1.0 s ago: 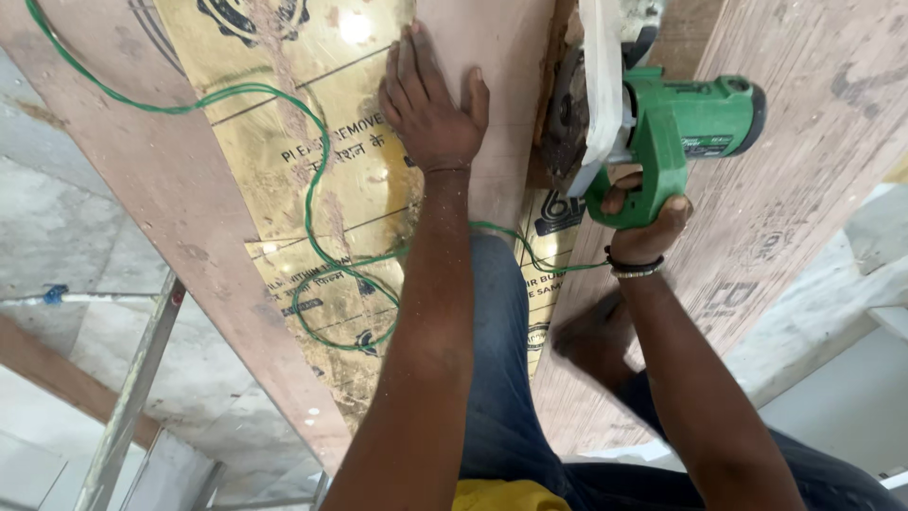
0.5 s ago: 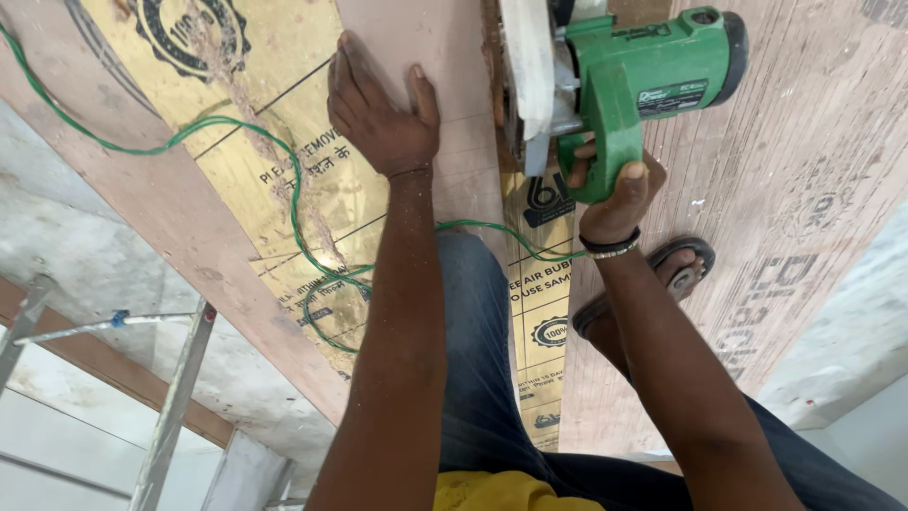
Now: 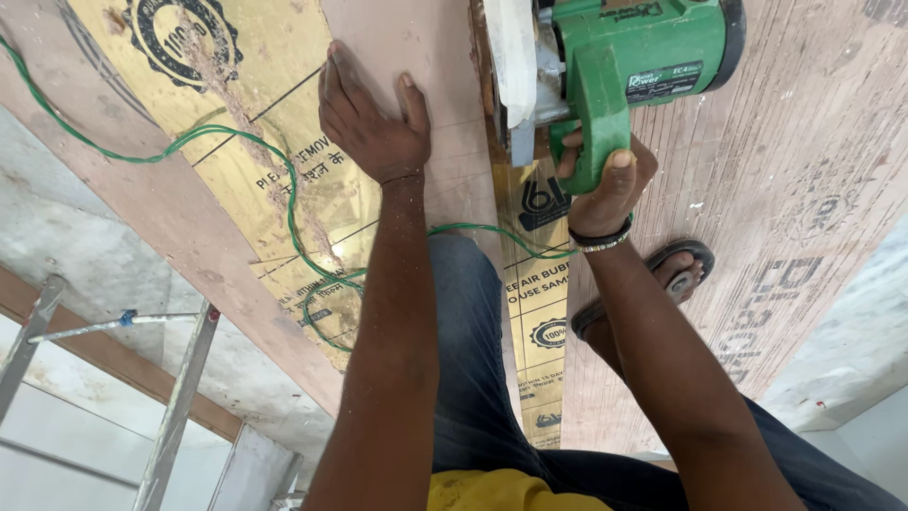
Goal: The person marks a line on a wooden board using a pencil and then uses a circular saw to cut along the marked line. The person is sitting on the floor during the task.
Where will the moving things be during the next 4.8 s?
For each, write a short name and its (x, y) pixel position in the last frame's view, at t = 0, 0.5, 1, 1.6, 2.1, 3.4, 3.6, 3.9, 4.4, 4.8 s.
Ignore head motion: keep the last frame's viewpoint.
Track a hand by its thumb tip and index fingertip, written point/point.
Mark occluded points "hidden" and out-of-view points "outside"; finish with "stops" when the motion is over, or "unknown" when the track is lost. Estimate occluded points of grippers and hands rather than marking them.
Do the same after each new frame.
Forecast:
green circular saw: (589, 68) (595, 57) (598, 35) (606, 1) outside outside outside outside outside outside
green power cord: (363, 271) (363, 271) (363, 271) (350, 186) (315, 51) (318, 39) (316, 35) (315, 34) (309, 25) (312, 18)
left hand: (401, 74)/(333, 46) (403, 75)/(334, 47) (405, 146)/(351, 106) (358, 182)/(349, 182) (319, 29)/(322, 34) (323, 35)/(322, 31) (322, 33)/(320, 30) (321, 31)/(320, 27) (319, 30)/(317, 26) (320, 5)/(302, 16)
right hand: (630, 159)/(571, 136) (635, 139)/(572, 122) (640, 115)/(573, 101) (646, 80)/(570, 75) (655, 20)/(570, 24) outside outside outside outside outside

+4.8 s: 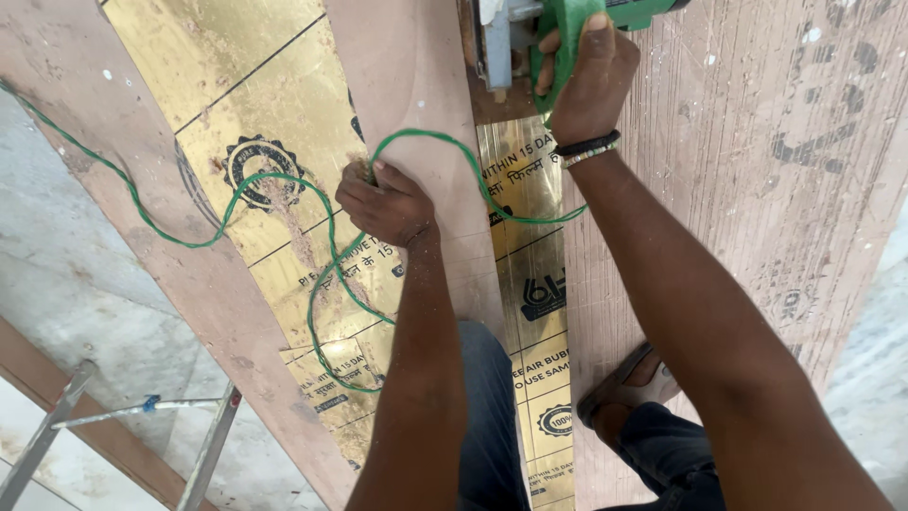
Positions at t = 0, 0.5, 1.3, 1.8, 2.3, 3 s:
green circular saw: (556, 17) (546, 5) outside outside outside outside
green power cord: (369, 173) (383, 169) (380, 166) (333, 57) outside outside
left hand: (372, 162)/(355, 166) (377, 158)/(362, 165) (383, 156)/(362, 161) (351, 68)/(322, 60) outside outside
right hand: (609, 26)/(552, 52) outside/(547, 26) outside outside outside outside

